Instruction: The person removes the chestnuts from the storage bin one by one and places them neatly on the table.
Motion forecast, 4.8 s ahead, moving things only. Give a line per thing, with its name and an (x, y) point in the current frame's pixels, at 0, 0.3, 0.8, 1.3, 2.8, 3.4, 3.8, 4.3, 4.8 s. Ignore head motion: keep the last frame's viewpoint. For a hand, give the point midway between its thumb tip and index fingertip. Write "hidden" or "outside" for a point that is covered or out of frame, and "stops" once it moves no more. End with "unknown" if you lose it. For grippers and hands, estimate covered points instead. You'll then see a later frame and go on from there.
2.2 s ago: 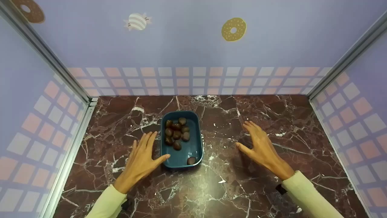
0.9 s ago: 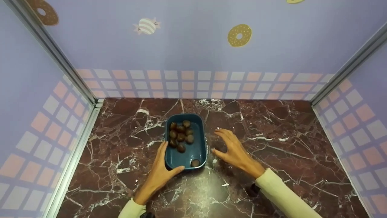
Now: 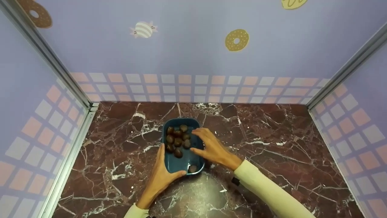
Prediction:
brown chestnut: (177, 133) (177, 133) (177, 133) (178, 132) (197, 135) (215, 141) (219, 144) (223, 142) (224, 140)
right hand: (190, 138) (184, 134) (181, 131) (176, 129) (195, 134) (213, 140) (218, 142) (223, 140) (226, 136)

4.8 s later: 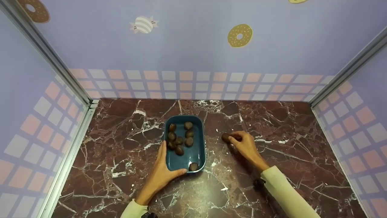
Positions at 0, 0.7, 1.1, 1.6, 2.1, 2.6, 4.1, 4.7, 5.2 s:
brown chestnut: (193, 167) (193, 167) (193, 167) (193, 167) (193, 167) (193, 167) (216, 149) (233, 144) (239, 141)
right hand: (227, 134) (212, 143) (202, 150) (194, 159) (190, 162) (189, 166) (214, 148) (231, 142) (237, 138)

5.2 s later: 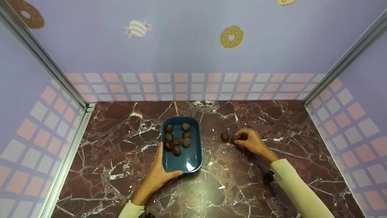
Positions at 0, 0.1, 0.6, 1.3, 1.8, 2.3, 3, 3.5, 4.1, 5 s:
right hand: (233, 137) (233, 137) (234, 133) (224, 133) (213, 136) (200, 140) (186, 145) (179, 147) stops

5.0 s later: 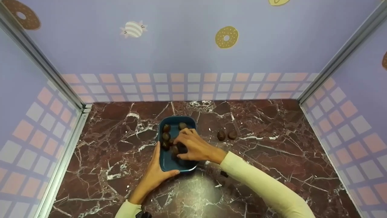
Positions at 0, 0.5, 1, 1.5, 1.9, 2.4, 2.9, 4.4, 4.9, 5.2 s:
brown chestnut: (175, 151) (186, 148) (207, 142) (222, 139) (232, 138) (240, 137) (242, 136) hidden (242, 136) (242, 136)
right hand: (174, 148) (185, 146) (205, 142) (220, 139) (230, 137) (239, 135) (240, 134) (208, 135) (199, 137) (193, 138)

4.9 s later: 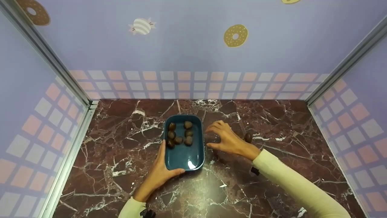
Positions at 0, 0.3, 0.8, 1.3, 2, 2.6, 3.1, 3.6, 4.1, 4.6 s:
brown chestnut: (189, 140) (189, 140) (189, 140) (189, 140) (188, 141) (189, 142) (194, 146) (213, 145) (233, 144) (249, 146)
right hand: (204, 137) (198, 137) (192, 138) (188, 139) (184, 140) (185, 141) (191, 144) (210, 145) (229, 143) (245, 144)

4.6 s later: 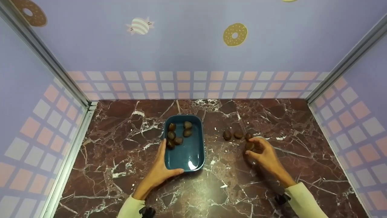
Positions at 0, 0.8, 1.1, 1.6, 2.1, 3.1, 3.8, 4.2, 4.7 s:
brown chestnut: (249, 146) (261, 143) (259, 141) stops
right hand: (245, 144) (257, 141) (256, 138) (255, 137) (251, 133) (214, 132) (198, 131) (191, 132) (187, 131)

